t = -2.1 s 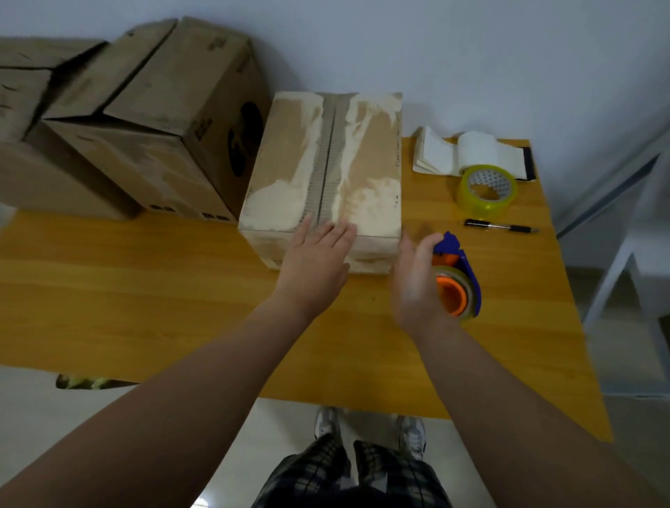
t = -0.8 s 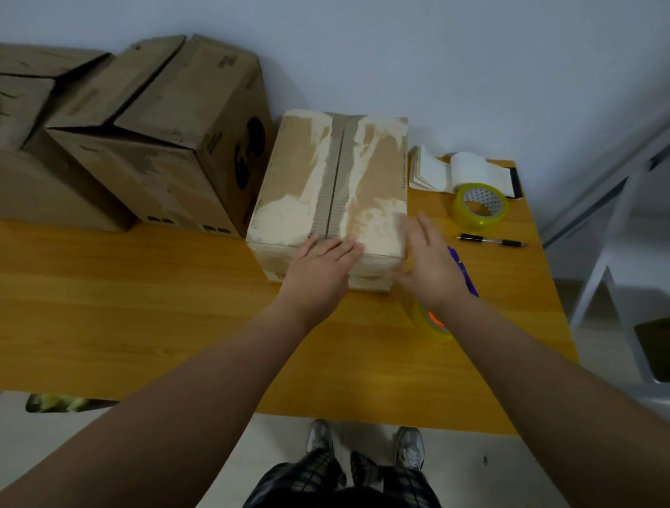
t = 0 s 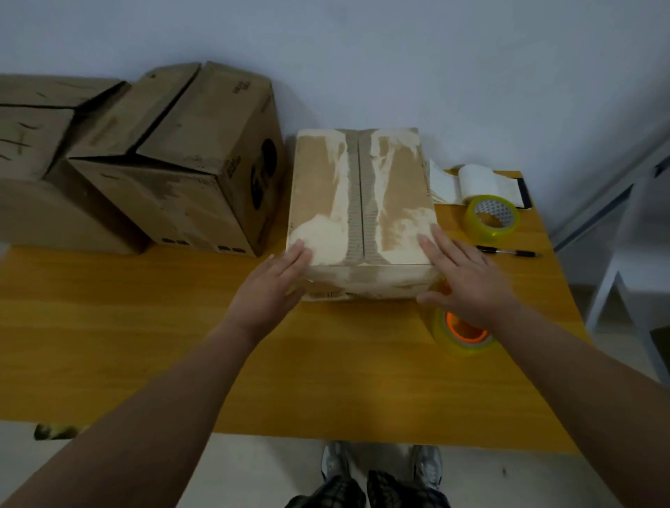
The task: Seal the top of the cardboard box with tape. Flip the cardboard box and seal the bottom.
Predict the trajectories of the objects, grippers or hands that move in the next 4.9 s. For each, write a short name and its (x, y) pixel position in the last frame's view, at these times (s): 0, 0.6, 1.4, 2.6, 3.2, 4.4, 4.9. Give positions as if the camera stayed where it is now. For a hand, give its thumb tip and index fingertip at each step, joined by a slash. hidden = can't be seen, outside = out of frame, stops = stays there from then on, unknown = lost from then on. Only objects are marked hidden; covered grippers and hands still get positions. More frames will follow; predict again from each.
cardboard box with pale torn patches: (362, 209) (357, 209) (357, 204) (359, 206) (360, 206) (373, 232) (360, 173)
left hand: (304, 288)/(307, 250) (320, 269)/(322, 233) (384, 257)/(383, 220) (440, 260)/(411, 225) (324, 258)/(314, 220) (289, 154)/(289, 142) (288, 214)/(262, 219)
right hand: (415, 286)/(421, 235) (326, 256)/(337, 231) (401, 237)/(397, 218) (438, 240)/(423, 232) (439, 245)/(428, 245) (421, 298)/(422, 317) (441, 129)/(484, 122)

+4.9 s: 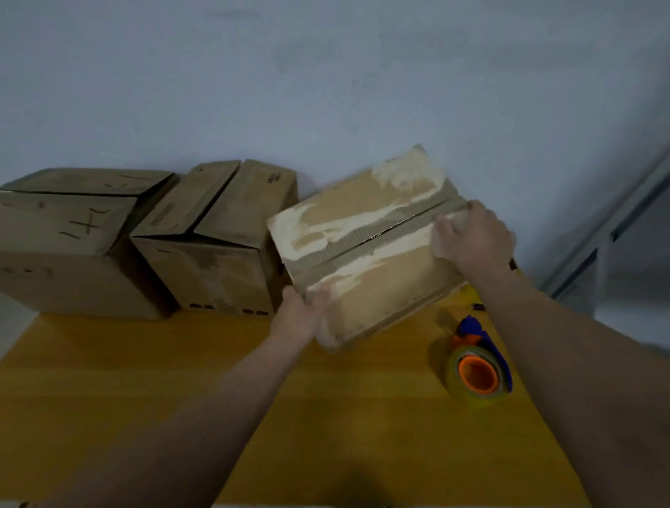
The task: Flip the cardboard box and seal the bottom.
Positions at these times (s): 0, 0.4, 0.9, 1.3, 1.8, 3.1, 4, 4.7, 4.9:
cardboard box with pale torn patches: (379, 246) (358, 272) (336, 276) (374, 288) (382, 277) stops
blue and orange tape dispenser: (477, 363) (477, 363) (477, 363) (477, 363) (484, 359) (416, 326) (369, 320) (362, 318) (362, 318)
left hand: (323, 280)/(296, 284) (332, 324)/(320, 349) (342, 317)/(325, 288) (401, 309)/(377, 284) (440, 327)/(423, 289) (347, 301)/(347, 307) (304, 319)/(297, 336) (323, 332)/(316, 356) (309, 334)/(302, 339)
right hand: (441, 213)/(472, 207) (386, 221)/(406, 198) (369, 243)/(365, 220) (434, 283)/(428, 264) (485, 366)/(492, 354) (411, 333)/(402, 279) (356, 325)/(335, 286) stops

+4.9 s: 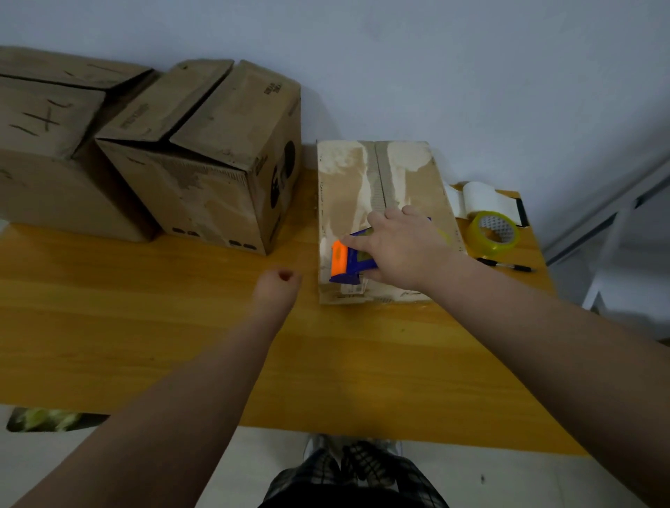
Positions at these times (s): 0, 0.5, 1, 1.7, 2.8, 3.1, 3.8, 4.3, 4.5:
blue and orange tape dispenser: (363, 259) (362, 260) (362, 258) (407, 253) (382, 250) (394, 246) (431, 260) (438, 253) (497, 253)
left hand: (302, 272)/(294, 276) (319, 278)/(312, 259) (328, 277)/(333, 225) (329, 272)/(334, 225) (353, 275)/(338, 226) (347, 282)/(343, 228) (383, 296)/(383, 242) (335, 276)/(364, 231) (336, 275)/(364, 231)
right hand: (353, 267)/(335, 222) (353, 267)/(335, 222) (352, 268)/(332, 221) (400, 262)/(375, 223) (379, 254)/(365, 222) (383, 258)/(358, 213) (422, 273)/(400, 229) (424, 265)/(405, 215) (479, 266)/(459, 218)

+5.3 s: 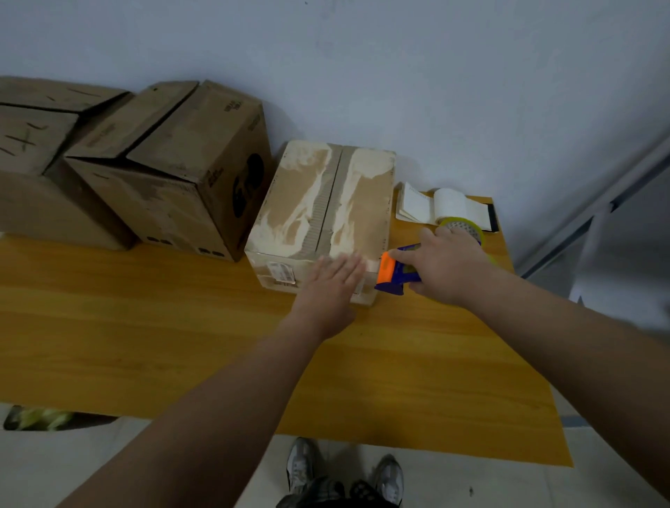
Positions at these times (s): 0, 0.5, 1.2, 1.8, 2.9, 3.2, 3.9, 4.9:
blue and orange tape dispenser: (403, 270) (399, 273) (441, 284) (413, 292) (403, 311) (405, 310) (441, 315) (406, 316)
left hand: (356, 300)/(365, 250) (350, 296)/(362, 250) (321, 285)/(346, 247) (354, 278)/(355, 260) (362, 276)/(371, 246) (364, 273)/(374, 243) (363, 270)/(370, 240) (370, 277)/(367, 244)
right hand: (400, 275)/(384, 238) (395, 278)/(382, 239) (435, 301)/(419, 248) (410, 297)/(399, 260) (383, 301)/(394, 288) (385, 303)/(395, 289) (429, 313)/(429, 272) (392, 263)/(389, 268)

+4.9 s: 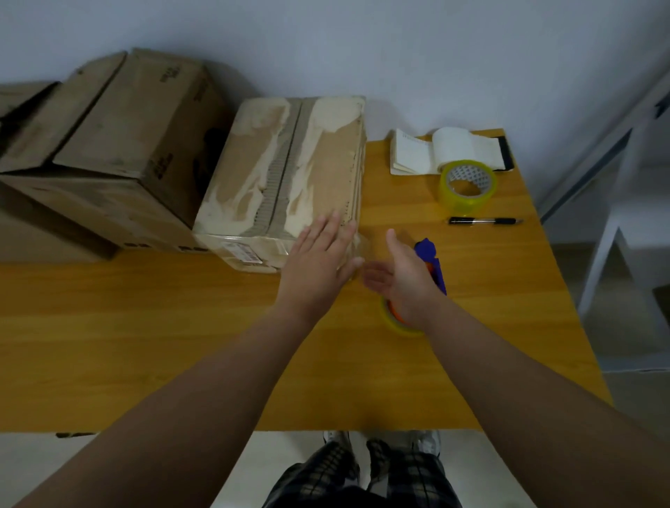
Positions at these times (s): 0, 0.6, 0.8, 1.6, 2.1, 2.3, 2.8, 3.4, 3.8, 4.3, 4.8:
cardboard box with pale torn patches: (286, 183) (270, 187) (268, 187) (262, 192) (264, 191) (263, 191) (262, 189) (278, 192) (272, 185) (278, 183) (272, 177)
left hand: (360, 254)/(351, 214) (318, 260)/(318, 211) (317, 258)/(318, 210) (318, 258)/(318, 209) (317, 256)/(318, 208) (317, 256)/(318, 208) (316, 257)/(319, 210) (248, 270)/(241, 219) (249, 229)/(259, 203) (255, 262)/(256, 207) (326, 228)/(330, 192)
right hand: (384, 232)/(384, 237) (350, 254)/(367, 252) (349, 251)/(362, 250) (348, 287)/(341, 246) (335, 256)/(346, 261) (329, 247)/(344, 242) (325, 241)/(350, 221) (378, 251)/(356, 204) (246, 225)/(256, 198) (274, 253)/(272, 206) (334, 218)/(337, 191)

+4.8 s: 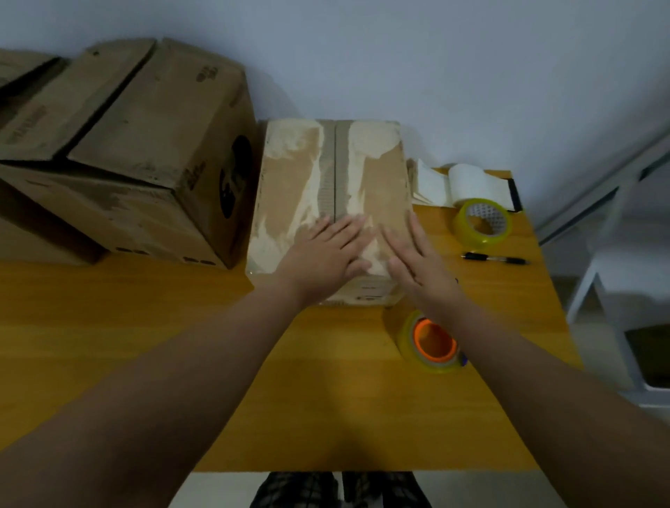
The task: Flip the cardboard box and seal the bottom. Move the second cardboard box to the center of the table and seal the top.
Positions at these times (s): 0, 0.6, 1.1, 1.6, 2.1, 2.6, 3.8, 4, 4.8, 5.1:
cardboard box with pale torn patches: (332, 207) (332, 207) (329, 207) (335, 208) (339, 207) (352, 192) (373, 195) stops
brown cardboard box with black round logo: (138, 157) (138, 157) (138, 157) (138, 157) (138, 157) (138, 157) (140, 159) (148, 171) (182, 324) (172, 360)
left hand: (371, 262)/(373, 223) (390, 275)/(379, 220) (412, 278)/(387, 236) (315, 269)/(314, 226) (302, 249)/(283, 213) (372, 254)/(374, 201) (27, 159)/(28, 130) (30, 168)/(42, 150) outside/(118, 467) outside/(209, 437)
right hand: (384, 253)/(381, 224) (411, 265)/(397, 233) (416, 257)/(408, 234) (408, 240)/(417, 228) (394, 242)/(402, 198) (385, 230)/(400, 196) (127, 165)/(157, 142) (143, 172)/(174, 159) (239, 359)/(269, 307) (239, 373)/(246, 326)

